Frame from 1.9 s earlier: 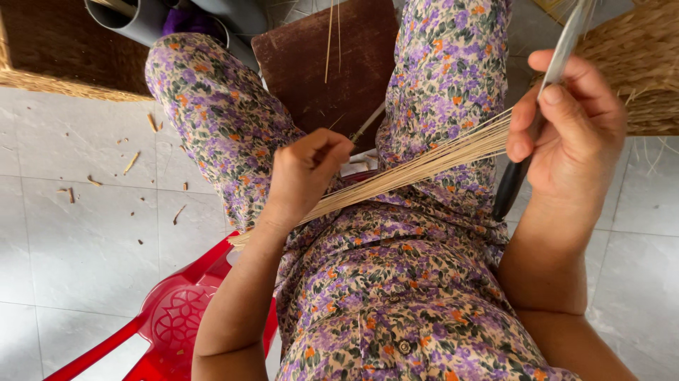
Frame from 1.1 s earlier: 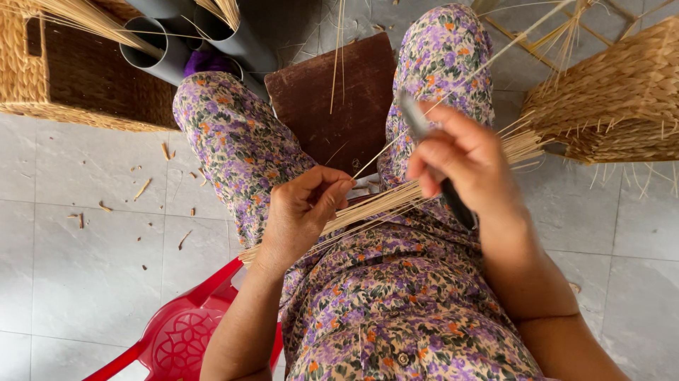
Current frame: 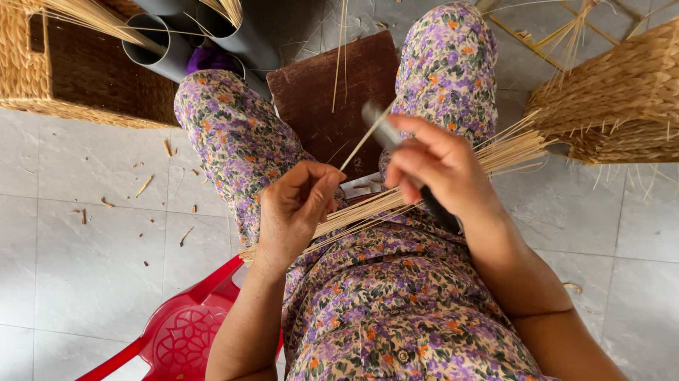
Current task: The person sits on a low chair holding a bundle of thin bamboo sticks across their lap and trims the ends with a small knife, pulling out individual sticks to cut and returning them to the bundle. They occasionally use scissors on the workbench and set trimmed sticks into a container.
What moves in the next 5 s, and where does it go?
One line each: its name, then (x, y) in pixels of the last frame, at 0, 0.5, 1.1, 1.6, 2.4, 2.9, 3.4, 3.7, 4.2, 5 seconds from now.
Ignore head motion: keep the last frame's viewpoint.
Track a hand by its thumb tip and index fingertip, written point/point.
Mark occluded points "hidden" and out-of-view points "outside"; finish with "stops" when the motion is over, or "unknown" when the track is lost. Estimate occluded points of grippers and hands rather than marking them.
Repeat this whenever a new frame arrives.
small black-handled knife: (411, 167) (411, 164) (476, 137) (410, 164) (386, 181) (475, 126) (424, 161) (402, 177) (425, 177) (398, 187)
thin bamboo stick: (408, 85) (444, 86) (393, 73) (430, 80) (435, 72) (429, 81) (380, 70) (419, 78) (415, 81) (426, 86)
left hand: (331, 175)/(338, 178) (344, 194)/(351, 194) (327, 186)/(336, 190) (345, 185)/(345, 188) (341, 183)/(344, 187) (336, 190)/(341, 196) (333, 179)/(340, 186) (343, 182)/(348, 190) (342, 194)/(349, 205) (343, 188)/(352, 194)
right hand: (401, 154)/(386, 118) (399, 154)/(384, 132) (468, 119)/(461, 80) (400, 150)/(386, 128) (372, 176)/(352, 151) (464, 108)/(452, 73) (409, 150)/(390, 120) (391, 165)/(371, 140) (420, 163)/(397, 123) (384, 172)/(363, 148)

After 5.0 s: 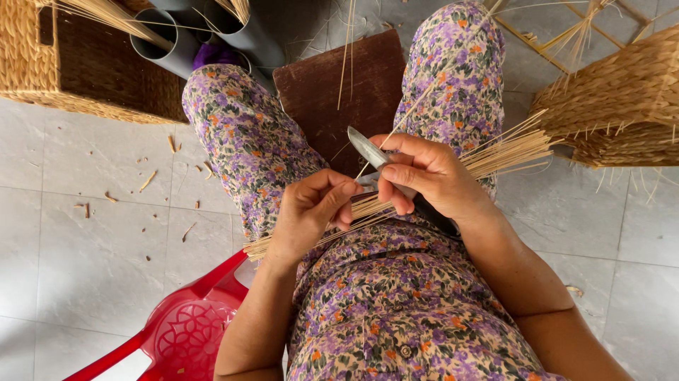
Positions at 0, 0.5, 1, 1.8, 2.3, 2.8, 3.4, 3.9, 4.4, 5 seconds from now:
small black-handled knife: (403, 183) (427, 154) (471, 130) (564, 106) (425, 83) (413, 73) (416, 75) (523, 88) (551, 127) (555, 127)
thin bamboo stick: (435, 83) (438, 93) (451, 107) (318, 73) outside outside (361, 45) stops
left hand: (349, 183)/(357, 190) (331, 200)/(339, 207) (299, 224)/(307, 231) (256, 186)/(267, 186) (341, 46)/(339, 43) (341, 48)/(338, 51) (364, 52)/(359, 40) (327, 152)/(332, 143) (370, 211)/(369, 203) (350, 189)/(350, 185)
right hand: (390, 168)/(369, 144) (415, 137)/(407, 107) (467, 107)/(465, 77) (576, 67)/(586, 37) (423, 42)/(410, 20) (408, 53)/(397, 37) (412, 45)/(400, 33) (538, 63)/(529, 52) (576, 91)/(564, 89) (572, 97)/(558, 84)

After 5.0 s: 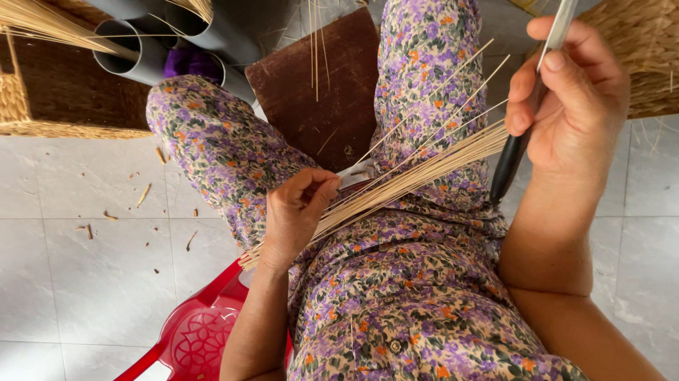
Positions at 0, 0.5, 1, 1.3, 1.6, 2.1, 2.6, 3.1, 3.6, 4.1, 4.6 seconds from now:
small black-handled knife: (538, 90) (391, 174) (444, 144) (469, 133) (489, 127) (512, 112) (553, 103) (488, 97) (484, 82) (433, 144) (424, 149)
thin bamboo stick: (414, 111) (431, 82) (413, 119) (410, 129) (404, 140) (398, 151) (369, 104) (396, 123) (385, 126) (402, 100) (442, 62)
left hand: (333, 182)/(333, 178) (325, 186)/(321, 182) (322, 200)/(317, 197) (318, 205)/(315, 200) (317, 206)/(314, 203) (317, 210)/(314, 208) (294, 189)/(295, 181) (341, 176)/(339, 168) (336, 180)/(337, 171) (346, 171)/(348, 158) (338, 183)/(338, 177)
right hand: (553, 54)/(537, 42) (378, 171)/(361, 143) (435, 126)/(427, 103) (465, 113)/(454, 91) (487, 103)/(472, 84) (519, 87)/(505, 66) (581, 63)/(568, 39) (473, 81)/(469, 66) (460, 73)/(451, 62) (424, 120)/(404, 100) (416, 129)/(402, 111)

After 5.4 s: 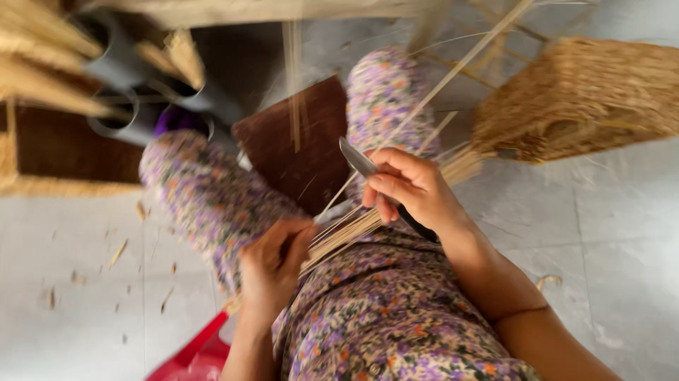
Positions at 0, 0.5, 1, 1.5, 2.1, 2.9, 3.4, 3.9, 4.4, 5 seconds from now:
small black-handled knife: (387, 193) (347, 230) (407, 180) (391, 180) (362, 199) (404, 174) (379, 194) (361, 213) (399, 176) (396, 175)
thin bamboo stick: (424, 103) (397, 99) (368, 116) (374, 116) (384, 97) (411, 103) (411, 93) (421, 67) (396, 81) (401, 93)
left hand: (309, 232)/(309, 228) (301, 231)/(302, 224) (286, 231)/(287, 227) (278, 232)/(278, 228) (282, 229)/(283, 224) (298, 230)/(298, 226) (312, 222)/(310, 222) (314, 215)/(311, 214) stops
right hand: (376, 179)/(365, 170) (337, 220)/(315, 200) (391, 166)/(376, 141) (376, 163)/(361, 155) (351, 190)/(334, 181) (391, 155)/(378, 142) (363, 178)/(351, 173) (344, 198)/(326, 183) (378, 156)/(362, 132) (377, 157)/(360, 138)

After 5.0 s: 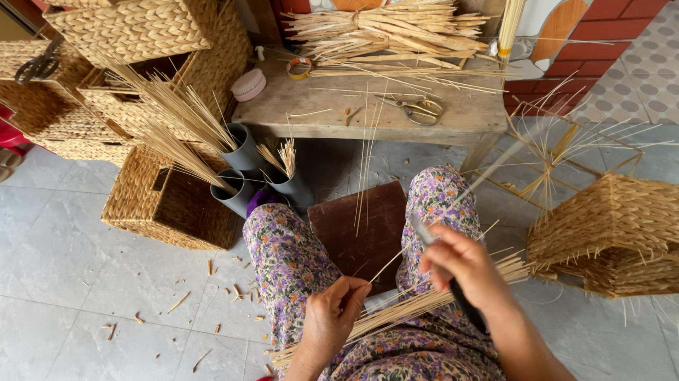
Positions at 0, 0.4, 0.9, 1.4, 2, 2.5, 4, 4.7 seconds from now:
small black-handled knife: (446, 272) (452, 274) (431, 278) (411, 296) (411, 293) (411, 300) (442, 275) (415, 291)
thin bamboo stick: (454, 204) (462, 208) (456, 204) (467, 192) (468, 184) (455, 213) (449, 219) (426, 228)
left hand: (365, 290)/(364, 288) (357, 292)/(355, 291) (359, 294)/(357, 293) (361, 296)/(360, 293) (364, 298)/(362, 295) (363, 302)/(361, 300) (356, 306)/(355, 305) (360, 302)/(363, 305)
right hand: (429, 253)/(416, 234) (436, 245)/(423, 232) (419, 260)/(407, 253) (400, 280)/(387, 269) (398, 282)/(384, 271) (402, 290)/(387, 272) (432, 259)/(419, 246) (404, 281)/(392, 264)

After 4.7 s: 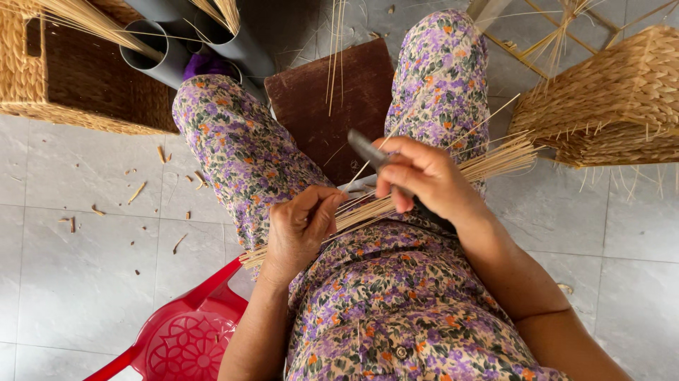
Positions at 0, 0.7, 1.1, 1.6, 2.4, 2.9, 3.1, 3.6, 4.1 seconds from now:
small black-handled knife: (401, 180) (422, 153) (410, 147) (422, 41) (395, 14) (395, 14) (394, 14) (396, 15) (396, 21)
thin bamboo stick: (424, 103) (330, 13) (331, 9) (332, 29) (333, 17) (334, 15) (331, 19) (332, 15) outside
left hand: (337, 197)/(340, 198) (315, 95)/(316, 93) (324, 74)/(325, 78) (319, 77)/(319, 75) (338, 25)/(341, 15) (339, 10)/(335, 6) (341, 13)/(333, 20) (336, 2)/(333, 9) outside
right hand: (389, 169)/(374, 149) (417, 128)/(406, 101) (402, 121)/(390, 97) (422, 16)/outside outside unknown

